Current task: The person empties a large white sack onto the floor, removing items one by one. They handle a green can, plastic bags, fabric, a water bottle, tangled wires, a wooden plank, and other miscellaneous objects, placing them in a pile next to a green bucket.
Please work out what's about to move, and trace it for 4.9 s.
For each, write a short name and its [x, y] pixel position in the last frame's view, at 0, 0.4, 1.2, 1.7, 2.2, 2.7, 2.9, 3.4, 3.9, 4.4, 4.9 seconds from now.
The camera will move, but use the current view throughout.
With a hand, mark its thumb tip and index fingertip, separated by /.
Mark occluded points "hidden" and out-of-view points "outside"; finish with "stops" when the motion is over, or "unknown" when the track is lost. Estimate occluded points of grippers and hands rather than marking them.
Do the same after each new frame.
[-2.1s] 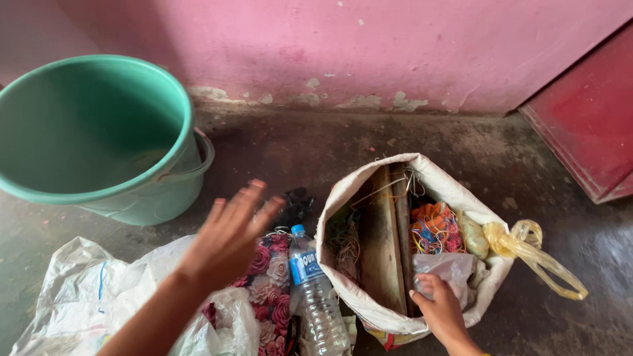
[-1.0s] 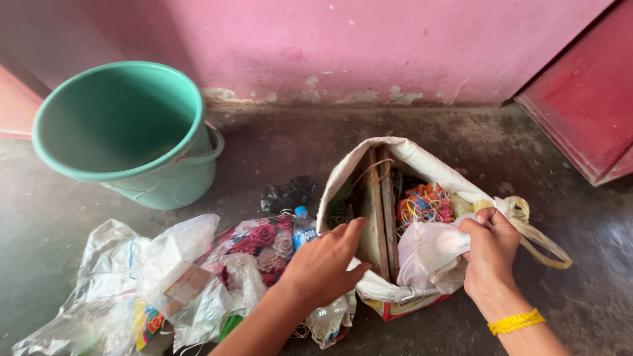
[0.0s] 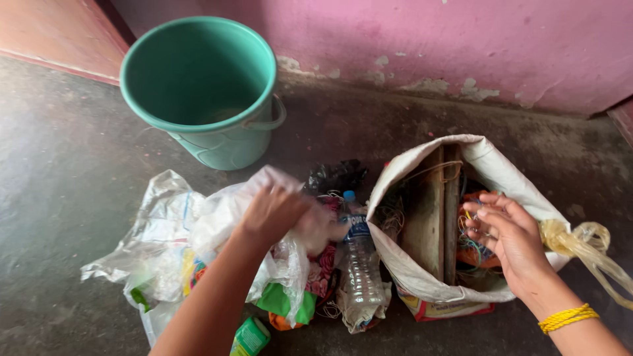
knotted plastic bag with pink contents: [292, 208] [276, 200] [286, 162] stops
tangle of multicoloured wires: [475, 242] [475, 242] [475, 242] [475, 242] [495, 223] [509, 213] [483, 233] [451, 235] [431, 232] [395, 218] [314, 193]
left hand: [295, 213]/[305, 203] [276, 233]/[294, 191] [335, 242]/[354, 217] [413, 264]/[399, 229] [400, 220]/[385, 207] [417, 254]/[416, 206] [459, 242]/[460, 225] [417, 203]/[423, 210] [415, 209]/[404, 193] [384, 193]/[388, 187] [317, 164]/[309, 141]
right hand: [483, 211]/[479, 200] [417, 242]/[418, 232] [429, 304]/[408, 270] [482, 263]/[484, 246] [487, 271]/[498, 248] [468, 248]/[458, 243] [437, 286]/[430, 283] [465, 272]/[461, 239] [444, 240]/[436, 232] [446, 252]/[436, 202] [474, 264]/[477, 269]

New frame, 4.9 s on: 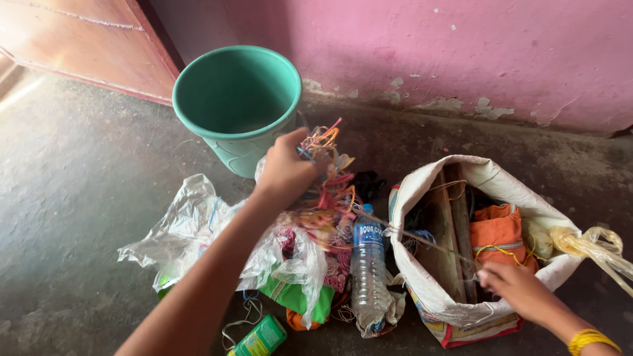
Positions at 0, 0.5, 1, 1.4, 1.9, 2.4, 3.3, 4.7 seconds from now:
tangle of multicoloured wires: [321, 193] [362, 224] [414, 206] [252, 179] [248, 253] stops
tangle of white, blue and green cords: [413, 230] [413, 230] [413, 230] [413, 230] [413, 230] [426, 226] [454, 217] [408, 146]
left hand: [324, 162]/[318, 143] [372, 227]/[366, 169] [409, 182]/[404, 177] [261, 183]/[255, 166] [334, 235]/[338, 223] [317, 239]/[317, 231] [440, 234]/[448, 189] [407, 145]/[420, 134]
right hand: [479, 273]/[483, 279] [485, 207]/[482, 234] [459, 162]/[446, 162] [505, 222]/[495, 214] [449, 259]/[447, 247] [426, 257]/[415, 247] [476, 211]/[466, 197] [437, 259]/[442, 213]

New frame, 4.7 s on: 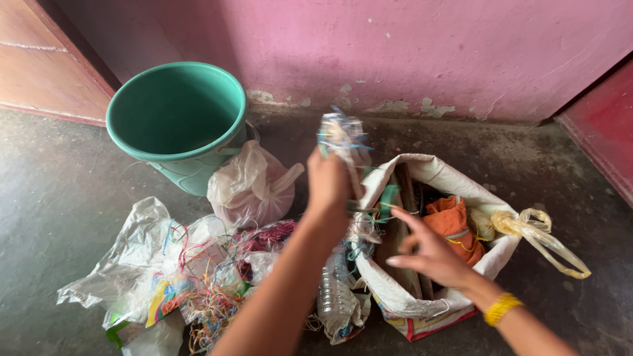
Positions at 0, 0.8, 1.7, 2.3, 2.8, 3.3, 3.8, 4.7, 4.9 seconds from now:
tangle of white, blue and green cords: [346, 158] [341, 203] [264, 293] stops
orange cloth: [453, 227] [453, 227] [453, 227] [446, 223] [438, 176] [335, 208] [266, 217] [276, 214] [276, 214]
pale wooden plank with dark stain: [408, 198] [408, 198] [408, 198] [408, 198] [408, 198] [408, 198] [408, 198] [403, 215] [409, 216]
left hand: [344, 158]/[355, 146] [340, 179]/[361, 157] [305, 257]/[306, 255] [338, 258]/[337, 251] [424, 246]/[386, 163] [326, 230]/[338, 194] [280, 289]/[276, 228] [299, 216]/[289, 222] [278, 224]/[262, 192]
right hand: [394, 264]/[396, 217] [367, 193]/[334, 156] [448, 282]/[443, 261] [470, 272]/[460, 262] [479, 204]/[466, 185] [396, 224]/[385, 208] [420, 260]/[416, 254] [404, 269]/[413, 255] [401, 271]/[423, 256]

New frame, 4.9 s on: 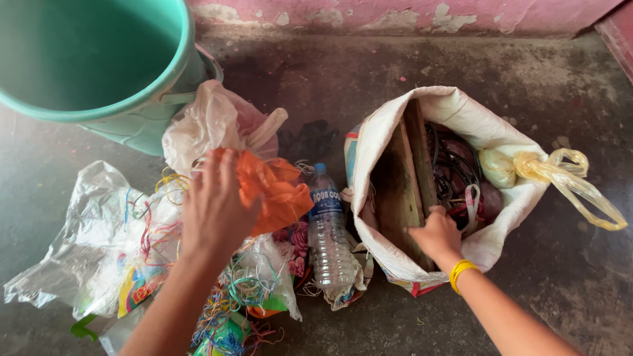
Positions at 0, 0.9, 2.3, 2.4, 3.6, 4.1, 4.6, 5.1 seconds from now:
pale wooden plank with dark stain: [423, 168] [490, 194] [245, 209] [243, 207] [227, 174] stops
dark wooden plank: [398, 193] [398, 193] [398, 193] [398, 193] [290, 152] [233, 225] [232, 225] [196, 273]
black cord: hidden hidden hidden hidden hidden hidden [397, 225] [385, 213]
left hand: [259, 193]/[231, 153] [267, 246]/[253, 213] [235, 244]/[230, 219] [249, 241]/[240, 218] [343, 162]/[273, 176] [262, 260]/[204, 225] [256, 240]/[213, 203] [389, 217]/[391, 187]
right hand: [408, 228]/[433, 209] [526, 216]/[536, 200] [431, 228]/[447, 216] [425, 232]/[446, 221] [335, 275]/[341, 241] [432, 256]/[416, 229] [408, 246]/[406, 241] [353, 213]/[372, 225]

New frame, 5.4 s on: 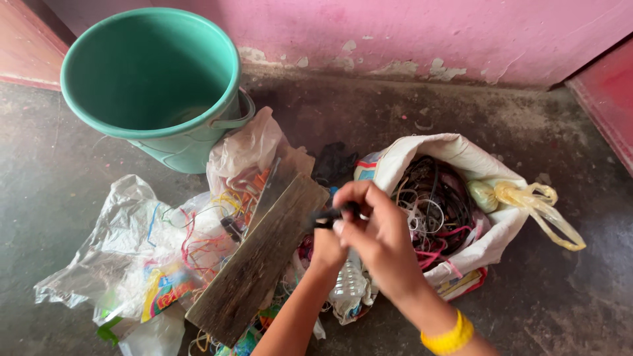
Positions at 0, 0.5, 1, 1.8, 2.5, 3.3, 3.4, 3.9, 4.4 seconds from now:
black cord: [334, 215] [245, 205] [328, 217] [314, 247] [304, 220] [258, 226] [293, 231] [167, 188] [187, 282]
thin pink and white cords: [420, 222] [420, 222] [420, 222] [420, 222] [368, 241] [340, 180] [324, 193] [155, 140] [188, 239]
thick pink cord: [433, 252] [433, 252] [433, 252] [433, 252] [433, 252] [433, 252] [433, 252] [433, 252] [400, 231]
left hand: [358, 214]/[355, 216] [213, 151]/[228, 169] [344, 241]/[354, 228] [317, 276]/[315, 206] [310, 225]/[294, 239] [300, 238]/[280, 194] [315, 254]/[314, 178] [188, 193]/[176, 171] [247, 232]/[241, 222]
right hand: [341, 228]/[341, 211] [392, 237]/[399, 249] [307, 237]/[314, 262] [353, 233]/[351, 252] [373, 256]/[363, 220] [382, 148]/[392, 185] [348, 148]/[368, 187] [381, 183]/[370, 173] [401, 252]/[403, 226]

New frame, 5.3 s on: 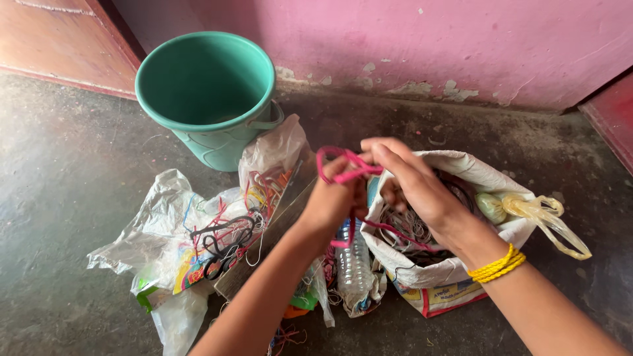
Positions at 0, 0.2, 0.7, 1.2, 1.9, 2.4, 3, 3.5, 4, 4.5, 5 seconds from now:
thick pink cord: [348, 178] [279, 165] [275, 219] [207, 176] [202, 199] stops
tangle of white cords and straps: [405, 227] [405, 227] [405, 227] [405, 227] [407, 211] [379, 133] [269, 160] [296, 187] stops
thin black wire: hidden hidden hidden hidden [408, 263] [408, 263] [408, 263] [407, 255] [372, 174] [285, 169] [227, 166]
left hand: [356, 175]/[367, 175] [314, 124]/[325, 137] [276, 240]/[272, 204] [216, 167]/[207, 159] [302, 217]/[291, 200] [371, 171]/[355, 125] [251, 194]/[240, 143] [296, 197]/[293, 181] [396, 187]/[395, 163] [273, 168]/[269, 139] [313, 235]/[309, 190]
right hand: [377, 147]/[358, 153] [365, 210]/[347, 230] [340, 203]/[345, 224] [385, 206]/[379, 198] [419, 226]/[430, 233] [382, 130]/[381, 143] [419, 209]/[414, 208] [422, 262]/[417, 253] [373, 177]/[377, 170] [439, 202]/[435, 197] [400, 244]/[396, 234]

